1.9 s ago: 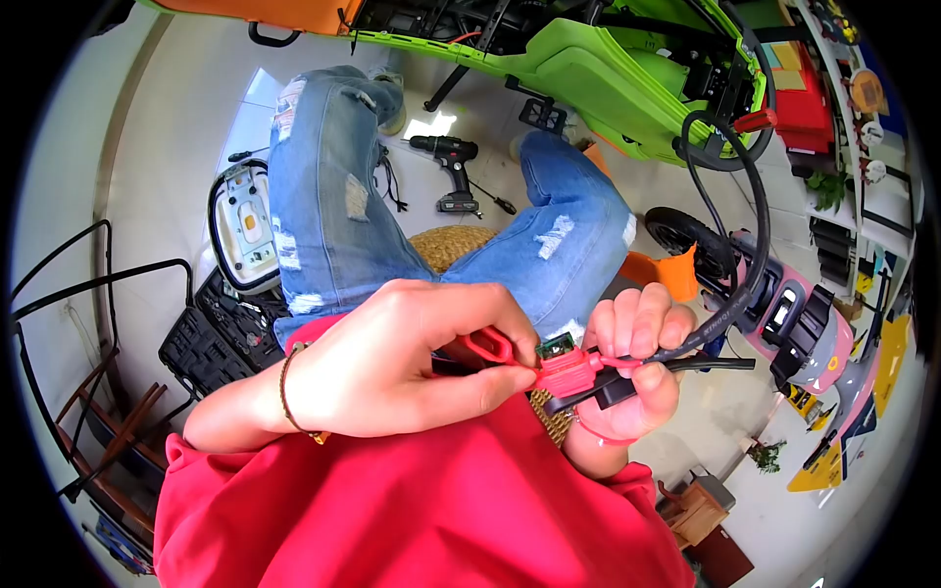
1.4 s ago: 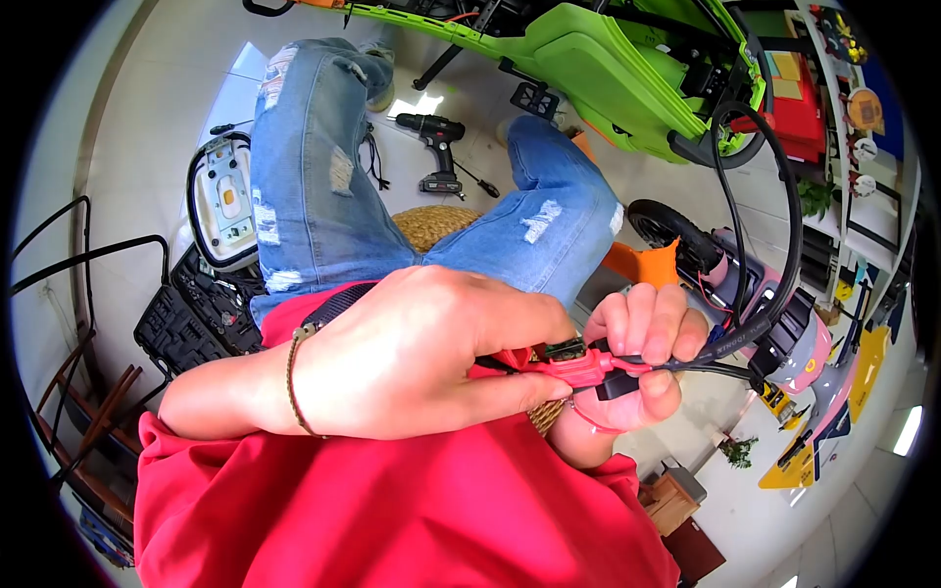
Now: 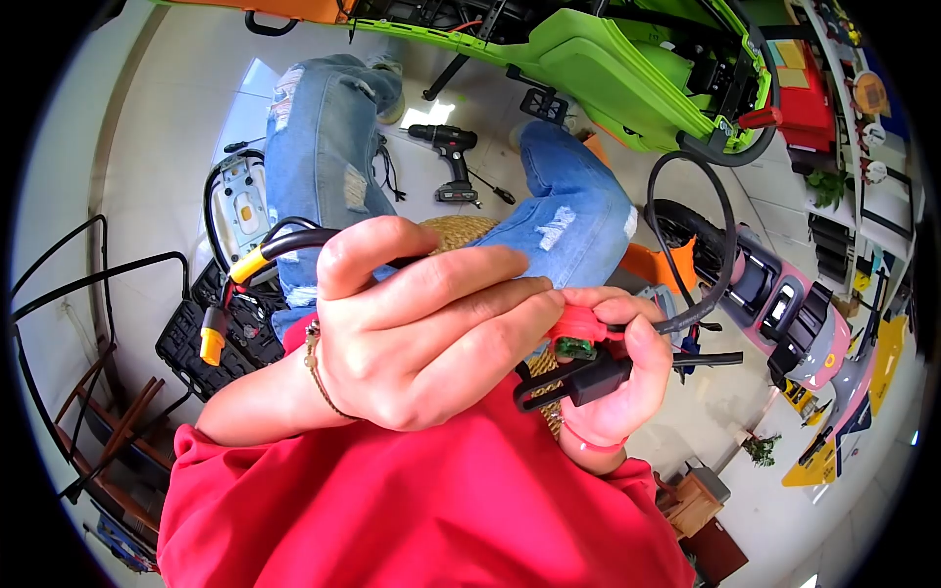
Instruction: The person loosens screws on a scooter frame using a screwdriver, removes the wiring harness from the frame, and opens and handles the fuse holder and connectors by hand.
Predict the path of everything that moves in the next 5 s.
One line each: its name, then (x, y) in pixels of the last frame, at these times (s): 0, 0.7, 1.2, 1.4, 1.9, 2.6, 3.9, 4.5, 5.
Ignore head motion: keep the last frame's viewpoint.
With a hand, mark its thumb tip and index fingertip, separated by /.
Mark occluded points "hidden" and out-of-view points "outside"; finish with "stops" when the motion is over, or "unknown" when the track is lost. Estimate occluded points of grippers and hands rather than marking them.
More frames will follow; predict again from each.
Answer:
black wiring harness with red fuse holder and yellow plug: (581, 323) (600, 295) (580, 292) (581, 292) (567, 283) (544, 295) (548, 305) (541, 301) (567, 286)
left hand: (520, 318)/(534, 297) (489, 323)/(507, 272) (471, 266)/(490, 229) (467, 268)/(490, 229) (475, 243)/(495, 254) (514, 305)/(523, 262) (522, 321)/(517, 223) (513, 314)/(503, 239) (454, 196)/(509, 272)
right hand: (644, 331)/(598, 311) (668, 320)/(627, 288) (658, 320)/(623, 285) (656, 323)/(623, 285) (604, 335)/(597, 300) (627, 337)/(606, 291) (645, 337)/(623, 301) (646, 319)/(615, 294) (654, 266)/(617, 268)

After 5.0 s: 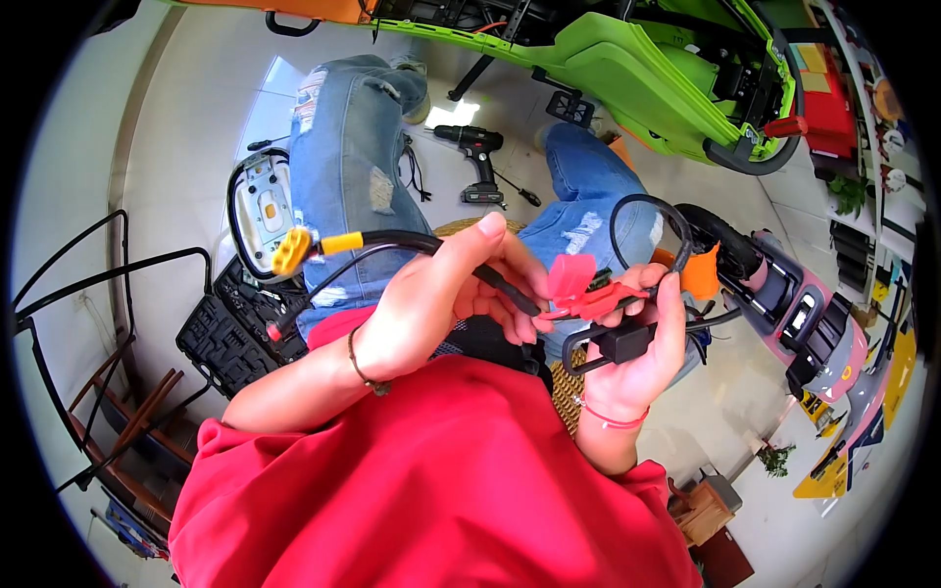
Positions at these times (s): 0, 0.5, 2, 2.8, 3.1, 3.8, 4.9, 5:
black wiring harness with red fuse holder and yellow plug: (595, 301) (584, 284) (586, 342) (594, 543) (597, 539) (584, 364) (557, 353) (560, 348)
left hand: (486, 210)/(539, 286) (485, 220)/(533, 288) (527, 338)/(527, 294) outside outside/(470, 585) (513, 365)/(537, 335) (507, 369)/(539, 342) (512, 364)/(546, 340)
right hand: (681, 282)/(645, 283) (667, 279)/(638, 268) (590, 360)/(659, 335) (664, 543)/(675, 546) (646, 576)/(664, 553) (580, 382)/(652, 400) (566, 355)/(616, 385) (566, 353)/(616, 376)

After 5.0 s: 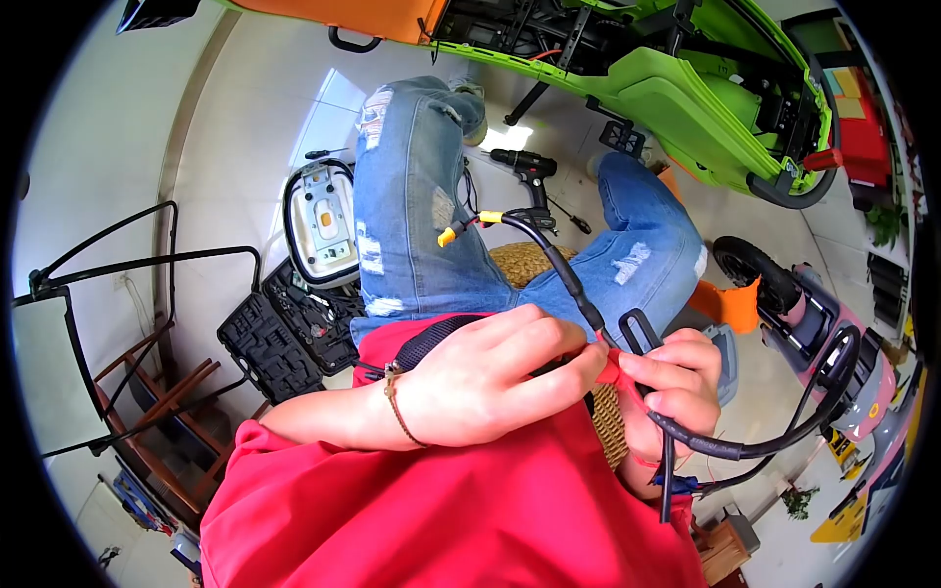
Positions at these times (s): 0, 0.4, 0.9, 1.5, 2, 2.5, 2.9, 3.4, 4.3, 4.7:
black wiring harness with red fuse holder and yellow plug: (609, 366) (615, 378) (609, 369) (616, 369) (639, 376) (625, 399) (624, 397) (632, 375) (636, 369) (631, 375)
left hand: (564, 379)/(598, 358) (580, 384)/(601, 358) (597, 369)/(603, 397) (609, 424)/(592, 370) (597, 444)/(604, 404) (578, 461)/(605, 414) (583, 455)/(607, 413) (601, 399)/(617, 387) (606, 393)/(618, 388) (602, 401)/(612, 391)
right hand: (613, 372)/(657, 394) (610, 374)/(661, 401) (611, 394)/(648, 416) (624, 406)/(642, 364) (673, 401)/(671, 371) (652, 433)/(654, 418) (649, 430)/(651, 415) (654, 408)/(659, 396) (625, 394)/(671, 370) (625, 395)/(670, 380)

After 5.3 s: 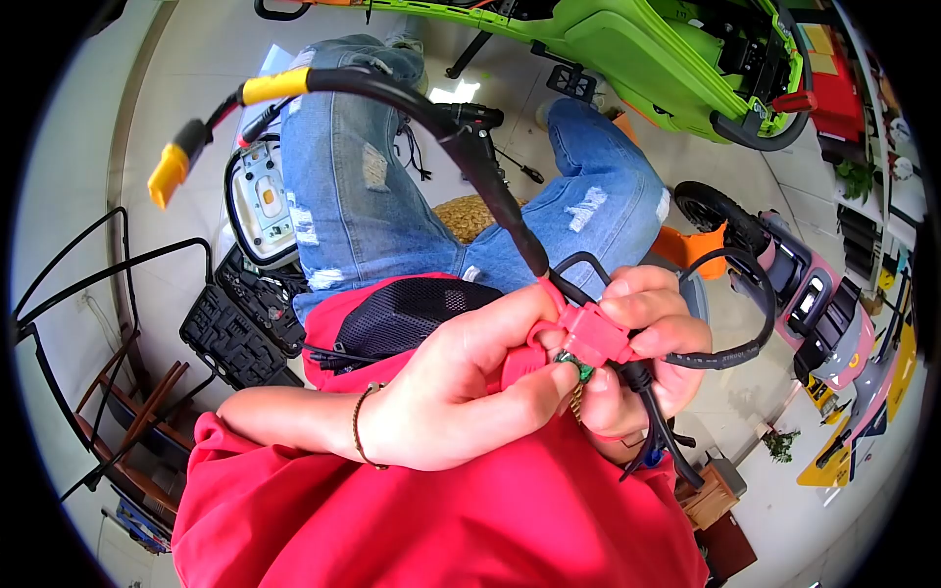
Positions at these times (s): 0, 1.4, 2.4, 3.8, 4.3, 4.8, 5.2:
black wiring harness with red fuse holder and yellow plug: (594, 334) (609, 377) (540, 296) (519, 302) (510, 277) (594, 88) (582, 156)
left hand: (560, 384)/(567, 364) (564, 453)/(587, 404) (505, 261)/(507, 239) (500, 284)/(524, 282) (498, 238)/(513, 289) (276, 87)/(319, 114) (237, 141)/(237, 149)
right hand: (572, 359)/(636, 341) (589, 399)/(678, 388) (561, 307)/(586, 275) (538, 310)/(552, 281) (538, 276)/(540, 249) (679, 253)/(663, 267) (713, 317)/(703, 310)

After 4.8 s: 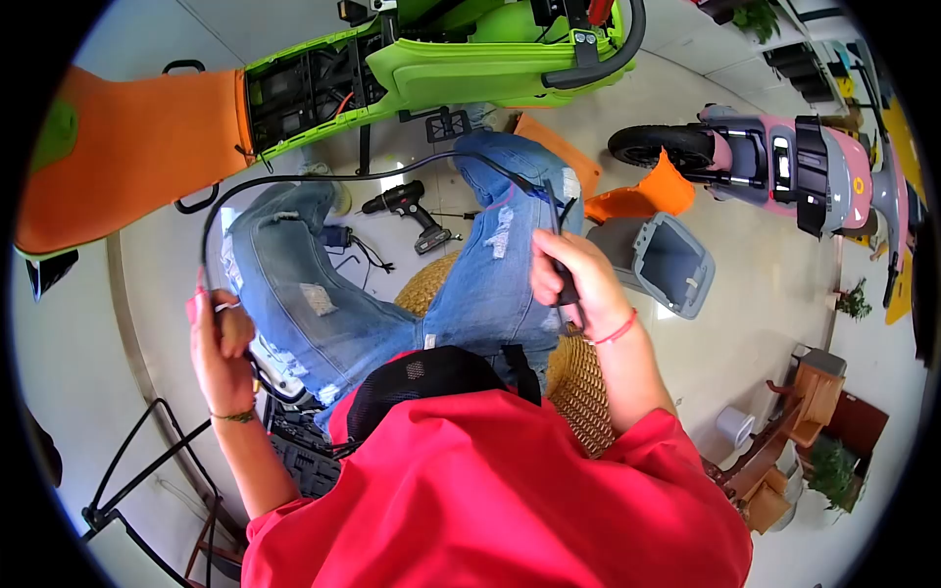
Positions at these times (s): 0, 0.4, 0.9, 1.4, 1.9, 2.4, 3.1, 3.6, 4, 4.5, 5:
black wiring harness with red fuse holder and yellow plug: (368, 175) (417, 214) (441, 265) (448, 268) (431, 270) (438, 260) (373, 235) (370, 218) (370, 210) (360, 181) (439, 308)
left hand: (201, 299)/(233, 301) (210, 328)/(213, 332) (205, 334)/(199, 328) (207, 348)/(203, 343) (208, 349)/(204, 345) (227, 354)/(220, 356) (203, 336)/(247, 342) (223, 308)/(292, 323) (278, 302)/(301, 318) (281, 281)/(265, 254) (383, 331)/(383, 314)
right hand: (544, 238)/(542, 257) (655, 259)/(643, 257) (667, 251)/(665, 240) (671, 253)/(674, 240) (682, 250)/(683, 239) (670, 261)/(675, 250) (665, 247)/(666, 251) (682, 233)/(679, 238) (688, 239)/(685, 245) (654, 251)/(664, 235) (395, 343)/(378, 290)

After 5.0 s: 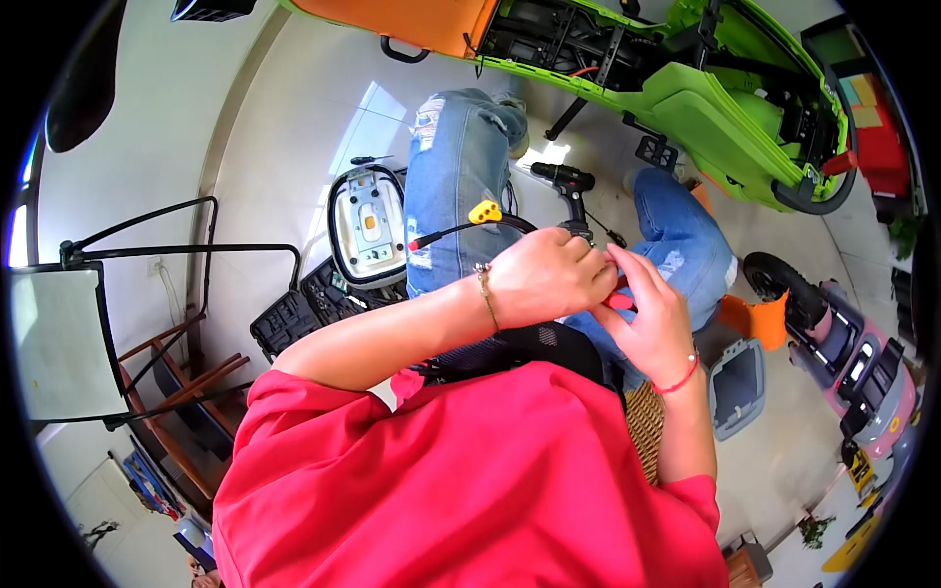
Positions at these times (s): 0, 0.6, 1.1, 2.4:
black wiring harness with red fuse holder and yellow plug: (617, 298) (658, 289) (678, 271) (631, 277)
left hand: (584, 286)/(599, 272) (469, 261)/(474, 227) (445, 213)/(461, 171) (434, 228)/(424, 228)
right hand: (595, 303)/(616, 251) (649, 285)/(663, 280) (669, 273)/(677, 258) (669, 359)/(681, 356)

